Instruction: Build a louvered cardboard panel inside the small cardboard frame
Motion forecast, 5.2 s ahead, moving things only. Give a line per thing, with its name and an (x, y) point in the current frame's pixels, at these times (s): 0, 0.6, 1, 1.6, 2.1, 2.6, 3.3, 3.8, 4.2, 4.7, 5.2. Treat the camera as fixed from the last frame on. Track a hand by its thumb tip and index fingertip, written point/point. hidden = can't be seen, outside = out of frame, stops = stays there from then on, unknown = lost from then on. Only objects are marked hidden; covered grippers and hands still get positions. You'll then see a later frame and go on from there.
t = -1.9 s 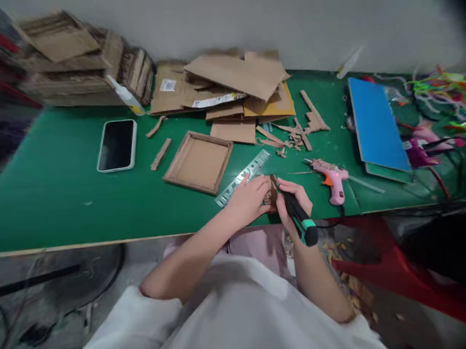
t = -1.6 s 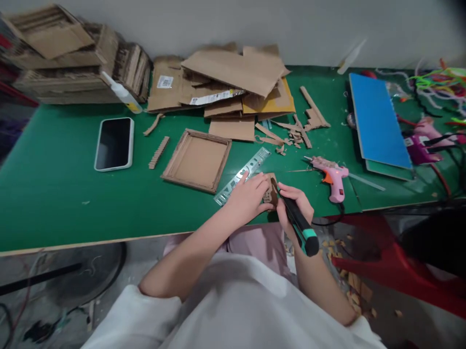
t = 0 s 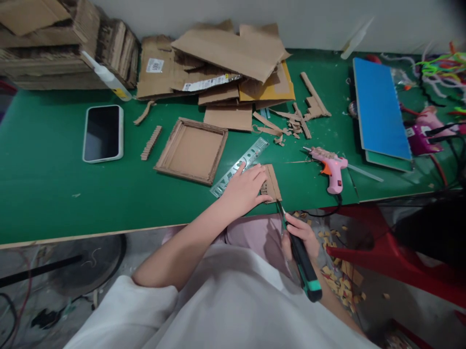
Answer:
black and green utility knife: (300, 256) (320, 241) (296, 199) (296, 211) (301, 238) (299, 239) (323, 249) (293, 189) (290, 190) (288, 193) (297, 213)
left hand: (271, 199)/(267, 180) (272, 202)/(268, 180) (273, 200)/(269, 177) (272, 198)/(269, 180) (272, 200)/(267, 181) (272, 195)/(268, 175) (272, 193)/(267, 175) (273, 192)/(269, 172) (271, 191)/(270, 172) (270, 190)/(270, 168) (271, 192)/(268, 173)
right hand: (284, 234)/(287, 230) (295, 214)/(300, 210) (276, 183)/(277, 175) (276, 191)/(276, 186) (283, 215)/(283, 210) (283, 216)/(283, 210) (300, 222)/(304, 217) (278, 173)/(277, 168) (275, 174)/(275, 168) (275, 177)/(275, 173) (279, 193)/(279, 188)

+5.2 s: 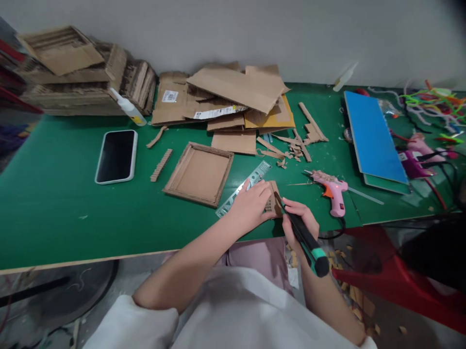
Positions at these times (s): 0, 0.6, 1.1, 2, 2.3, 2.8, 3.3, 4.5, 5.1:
black and green utility knife: (304, 238) (312, 276) (325, 223) (298, 213) (295, 215) hidden hidden (319, 240) (294, 216)
right hand: (284, 217)/(285, 212) (293, 248)/(292, 243) (302, 205)/(303, 200) (283, 198)/(283, 192) (282, 198)/(280, 192) unknown

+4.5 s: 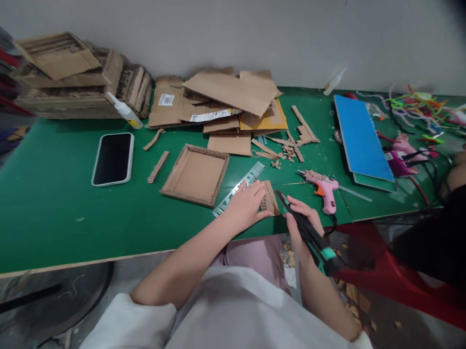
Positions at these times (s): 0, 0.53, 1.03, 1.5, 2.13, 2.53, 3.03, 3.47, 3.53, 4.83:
black and green utility knife: (309, 235) (286, 213) (302, 247) (318, 281) (314, 233) (289, 172) stops
small rectangular cardboard piece: (269, 199) (266, 199) (268, 198) (270, 200) (268, 188) (239, 155) (239, 163) (241, 168) (241, 168) (246, 164)
clear stencil ruler: (238, 189) (238, 189) (238, 189) (238, 189) (247, 173) (230, 193) stops
left hand: (271, 215)/(267, 195) (270, 212)/(269, 192) (271, 214)/(267, 196) (271, 214)/(266, 196) (268, 199)/(269, 186) (220, 144)/(226, 145) (220, 151)/(223, 151) (231, 162)/(229, 155) (231, 162)/(230, 156) (239, 169)/(241, 162)
right hand: (291, 217)/(293, 211) (274, 199)/(273, 194) unknown

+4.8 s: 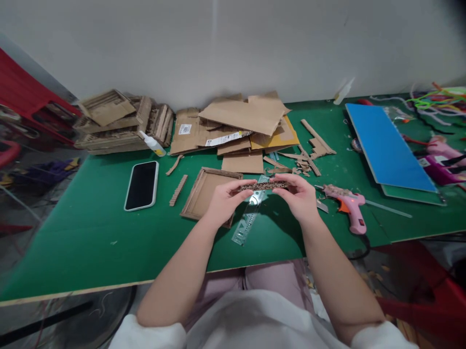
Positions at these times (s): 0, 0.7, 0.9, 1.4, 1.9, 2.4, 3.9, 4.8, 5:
black and green utility knife: (315, 201) (315, 201) (315, 201) (315, 201) (315, 201) (315, 201) (363, 202) (326, 202) (323, 203)
small rectangular cardboard piece: (261, 185) (259, 192) (260, 195) (263, 205) (265, 211) (265, 212) (282, 218) (279, 219) (278, 220)
left hand: (254, 191)/(255, 182) (257, 191)/(253, 175) (258, 193)/(252, 172) (261, 200)/(259, 175) (263, 201)/(266, 185) (263, 200)/(266, 185) (271, 213)/(271, 212) stops
right hand: (273, 190)/(276, 176) (267, 190)/(264, 186) (266, 189)/(264, 189) (261, 195)/(258, 191) (261, 194)/(261, 195) (260, 192)/(260, 193) (349, 199)/(351, 190) (315, 188)/(322, 195) (311, 187)/(318, 195)

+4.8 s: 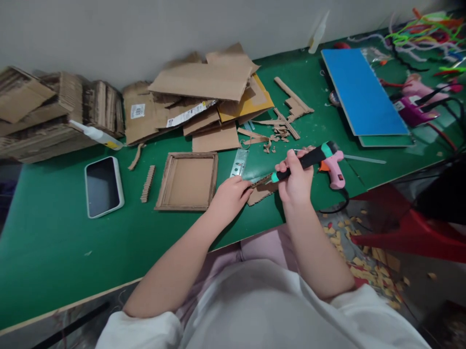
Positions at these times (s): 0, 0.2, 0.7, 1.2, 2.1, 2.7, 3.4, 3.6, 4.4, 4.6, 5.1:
black and green utility knife: (300, 164) (297, 165) (310, 161) (327, 157) (330, 153) (339, 170) (327, 210) (317, 216) (325, 250) (331, 249) (331, 250)
right hand: (290, 151)/(299, 158) (287, 152)/(296, 159) (309, 143)/(313, 154) (319, 141)/(324, 152) (317, 138)/(326, 148) (321, 158)/(329, 160) (305, 198)/(307, 197) (293, 209)/(297, 206) (299, 241)/(306, 235) (301, 239)/(309, 231) (303, 241)/(310, 235)

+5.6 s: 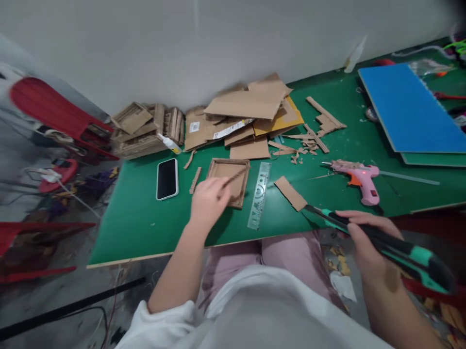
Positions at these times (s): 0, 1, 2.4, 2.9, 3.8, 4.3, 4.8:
black and green utility knife: (379, 244) (275, 161) stops
light pink glue gun with orange trigger: (359, 177) (361, 178) hidden (255, 180) (250, 183) (254, 179) (251, 182)
narrow cardboard strip: (233, 178) hidden hidden (173, 202) stops
narrow corrugated cardboard strip: (195, 180) hidden (207, 176) (213, 177) (213, 180) (216, 184) (215, 186)
left hand: (226, 187)/(229, 180) (200, 180)/(199, 171) (204, 176)/(206, 165) (210, 179)/(215, 170) (211, 180)/(217, 170) (212, 186)/(221, 177) (211, 187)/(222, 179)
right hand: (351, 214)/(355, 216) (356, 172)/(364, 176) unknown

